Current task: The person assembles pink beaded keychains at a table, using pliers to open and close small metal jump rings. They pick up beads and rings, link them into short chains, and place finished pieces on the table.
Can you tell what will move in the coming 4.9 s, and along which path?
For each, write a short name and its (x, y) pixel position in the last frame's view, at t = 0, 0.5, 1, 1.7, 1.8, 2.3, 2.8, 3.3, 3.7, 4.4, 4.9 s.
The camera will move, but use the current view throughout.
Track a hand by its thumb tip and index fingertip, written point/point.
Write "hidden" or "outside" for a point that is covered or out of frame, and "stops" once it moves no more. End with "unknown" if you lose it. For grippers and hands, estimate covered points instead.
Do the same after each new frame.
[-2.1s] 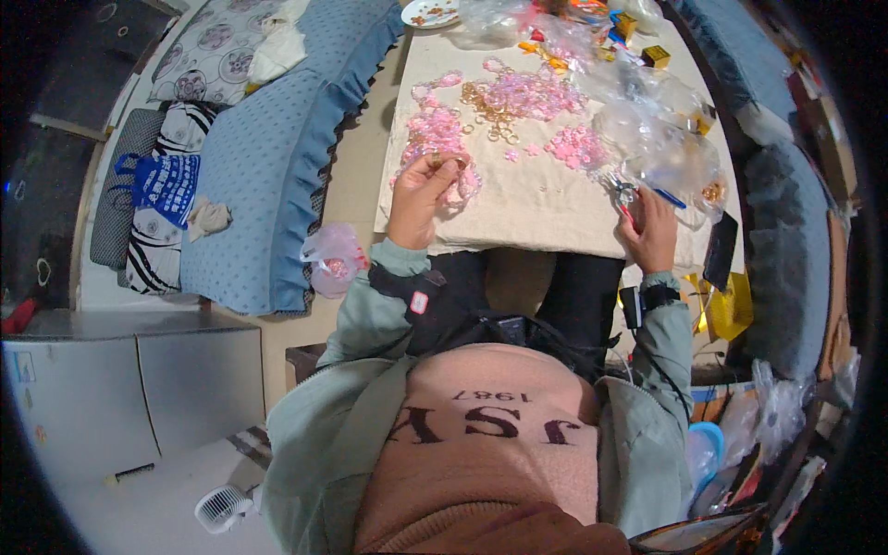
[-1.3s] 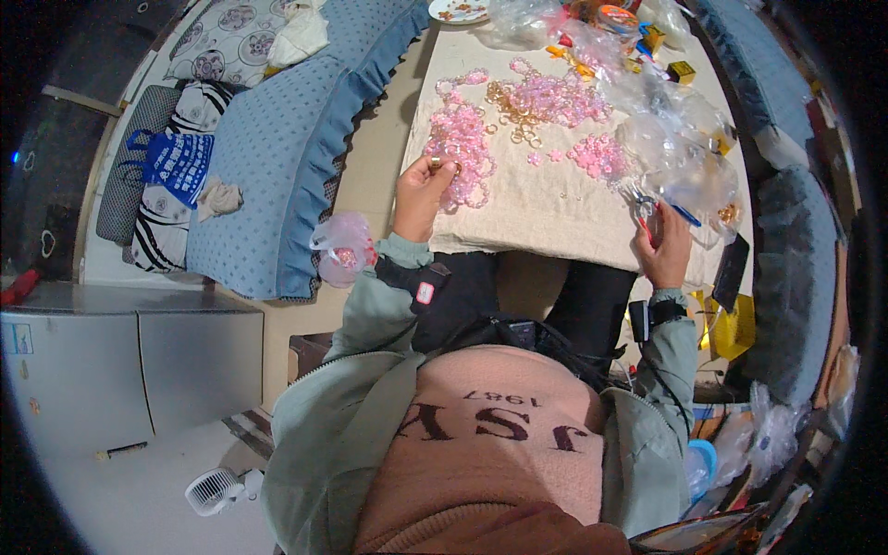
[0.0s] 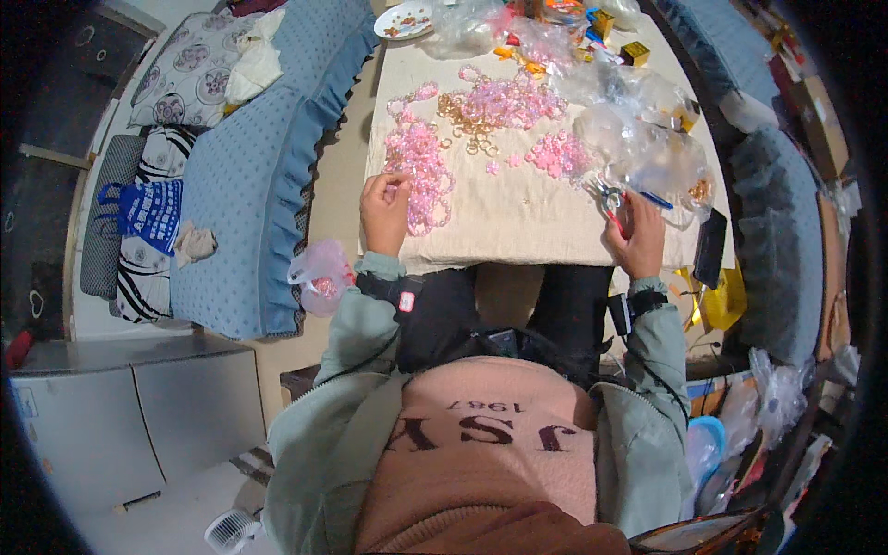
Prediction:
pink beaded keychain: hidden hidden (509, 125) (498, 209) (514, 212) (513, 217) (516, 228) (524, 218) (508, 224) (494, 220) (496, 209)
left hand: (403, 184)/(401, 178) (498, 122)/(502, 109) (510, 117)/(504, 114) (496, 177)/(503, 182) (501, 181)/(507, 185) (534, 231)/(538, 217) (527, 255)/(537, 217) (505, 246)/(514, 206) (507, 212)/(510, 201) (482, 199)/(487, 200) (478, 188)/(487, 186)
right hand: (615, 222)/(629, 191) (614, 226)/(630, 194) (613, 225)/(630, 194) (559, 204)/(561, 182) (532, 203)/(536, 184) (534, 189)/(539, 187) (531, 196)/(540, 192) (528, 195)/(536, 188) (516, 194)/(525, 181) (550, 198)/(555, 194) (548, 199)/(551, 193)

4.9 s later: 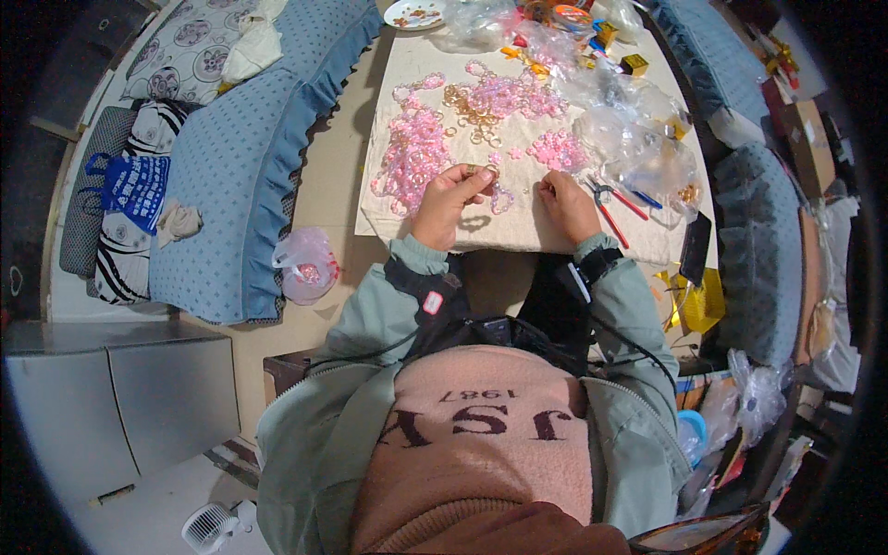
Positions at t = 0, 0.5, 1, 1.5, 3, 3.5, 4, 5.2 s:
pink beaded keychain: (499, 196) (490, 177) (512, 188) (516, 202) (538, 231) stops
left hand: (484, 174)/(491, 174) (482, 162)/(488, 159) (502, 167)/(505, 164) (509, 176)/(514, 165) (522, 193)/(522, 184) (524, 193)/(523, 186) stops
right hand: (545, 192)/(547, 187) (543, 190)/(549, 186) (518, 177)/(518, 180) (521, 182)/(524, 181) (531, 204)/(538, 192) (534, 197)/(537, 194) (535, 205)/(542, 194) (545, 200)/(541, 207)

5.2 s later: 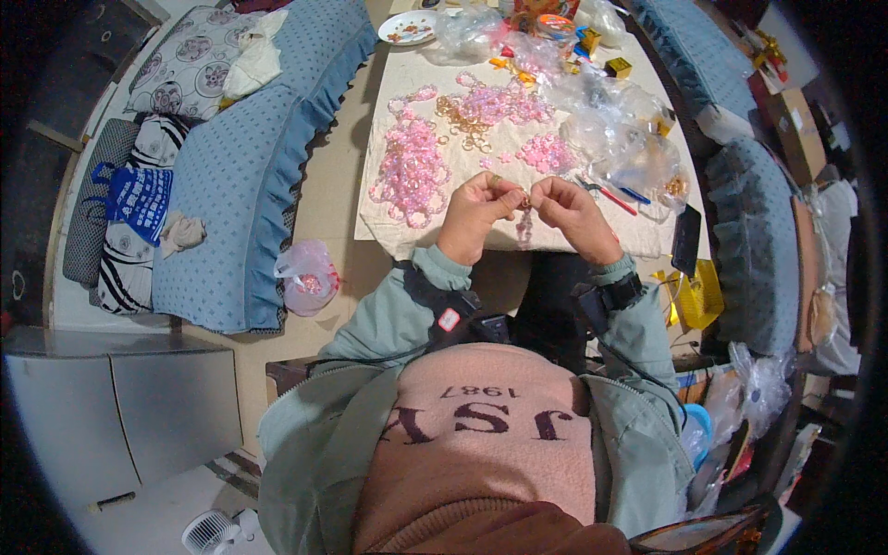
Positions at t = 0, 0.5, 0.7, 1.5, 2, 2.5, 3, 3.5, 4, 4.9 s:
pink beaded keychain: (524, 225) (528, 236) (536, 239) (526, 221) (505, 236) (499, 222) (495, 214) (499, 215) (495, 218) (501, 224)
left hand: (518, 193)/(512, 190) (524, 204)/(519, 197) (529, 213)/(524, 203) (524, 205)/(520, 199) (513, 218)/(510, 212) (502, 211)/(497, 206) (493, 202)/(488, 199) (494, 203)/(491, 198) (491, 205)/(492, 201) (497, 208)/(496, 205)
right hand: (533, 197)/(530, 204) (535, 205)/(532, 211) (536, 208)/(533, 212) (532, 197)/(530, 202) (523, 220)/(524, 222) (546, 176)/(550, 172) (540, 175)/(546, 168) (538, 201)/(542, 193) (533, 198)/(529, 197) (525, 206)/(523, 205)

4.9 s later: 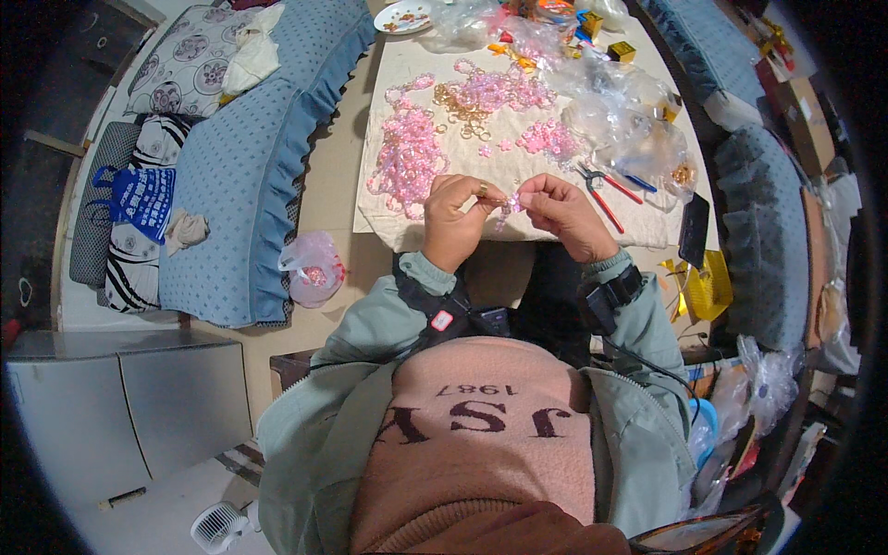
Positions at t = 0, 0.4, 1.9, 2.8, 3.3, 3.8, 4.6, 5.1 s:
red-handled pliers: (602, 189) (602, 189) (602, 189) (599, 185) (592, 194) (559, 217) stops
pink beaded keychain: (499, 215) (500, 219) (510, 240) (492, 237) (492, 229) (486, 228) (492, 234) (492, 236)
pink flower charm: (515, 203) (514, 205) (514, 229) hidden hidden hidden hidden hidden
left hand: (495, 199)/(494, 195) (495, 201)/(493, 196) (508, 209)/(522, 215) (510, 201)/(516, 208) (508, 199)/(515, 203) (505, 202)/(513, 205) (507, 204)/(516, 204) (510, 211)/(519, 211)
right hand: (524, 196)/(522, 195) (524, 197)/(520, 198) (520, 225)/(526, 209) (599, 208)/(620, 179) (593, 220)/(606, 186) (574, 243)/(569, 201) (567, 249)/(571, 200) (570, 252)/(569, 207)

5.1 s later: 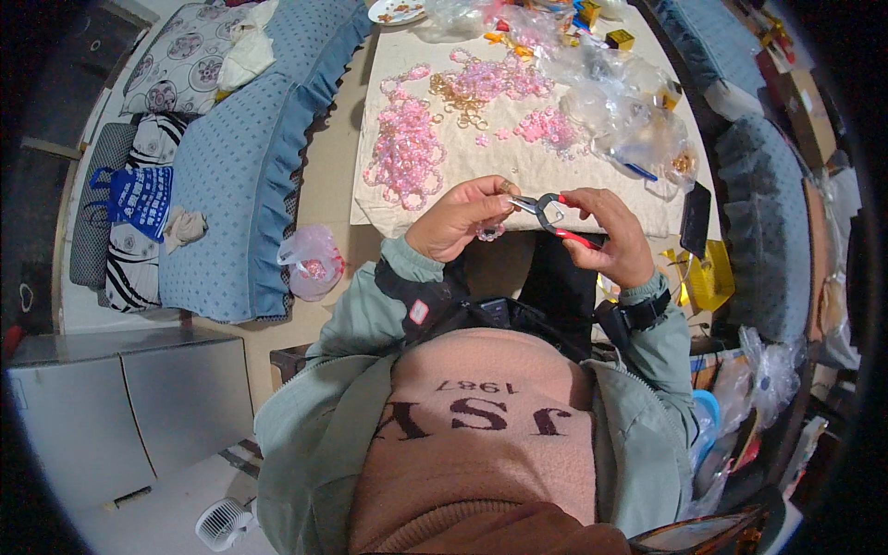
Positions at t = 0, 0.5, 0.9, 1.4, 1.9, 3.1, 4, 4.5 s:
red-handled pliers: (556, 212) (557, 215) (558, 219) (558, 207) (557, 201) (595, 191) stops
pink beaded keychain: (490, 226) (488, 225) (489, 227) (508, 194) (514, 188) (458, 158) (422, 160) (399, 161)
left hand: (508, 200)/(517, 200) (506, 203)/(516, 201) (508, 204)/(517, 204) (509, 189)/(511, 173) (507, 185)/(504, 183) (460, 134)/(464, 136) (406, 135)/(413, 136) (384, 134)/(392, 138)
right hand: (569, 242)/(568, 196) (572, 241)/(570, 199) (571, 246)/(571, 203) (572, 230)/(567, 199) (567, 224)/(568, 194) (597, 207)/(609, 178) stops

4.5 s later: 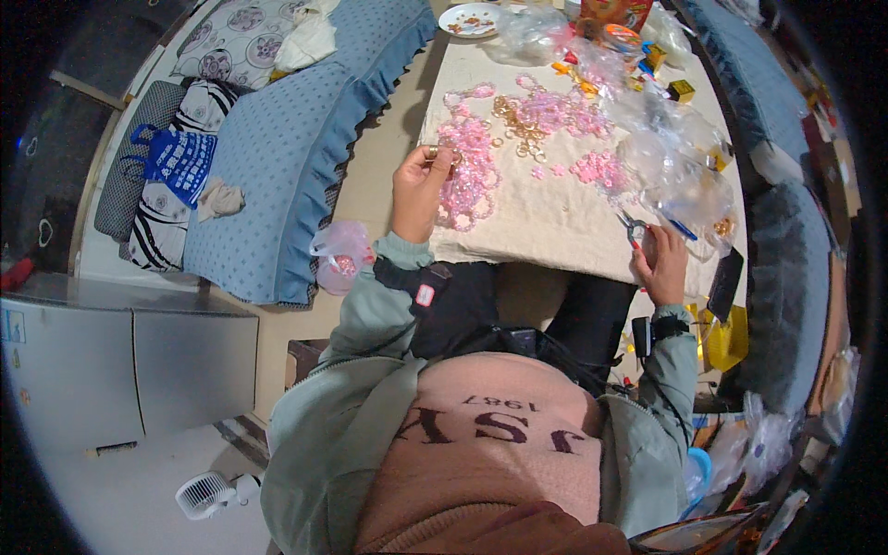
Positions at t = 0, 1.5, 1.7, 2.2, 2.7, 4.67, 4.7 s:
pink beaded keychain: hidden hidden (522, 110) (547, 108) (572, 201) (521, 208) (522, 207)
left hand: (447, 151)/(453, 156) (516, 124)/(516, 120) (519, 107)/(518, 103) (531, 100)/(535, 102) (542, 195)/(552, 195) (522, 190)/(527, 194) (522, 188)/(527, 192)
right hand: (640, 252)/(653, 227) (636, 258)/(655, 231) (636, 258)/(654, 230) (636, 252)/(653, 228) (606, 207)/(600, 195) (581, 198)/(580, 200) (582, 195)/(580, 197)

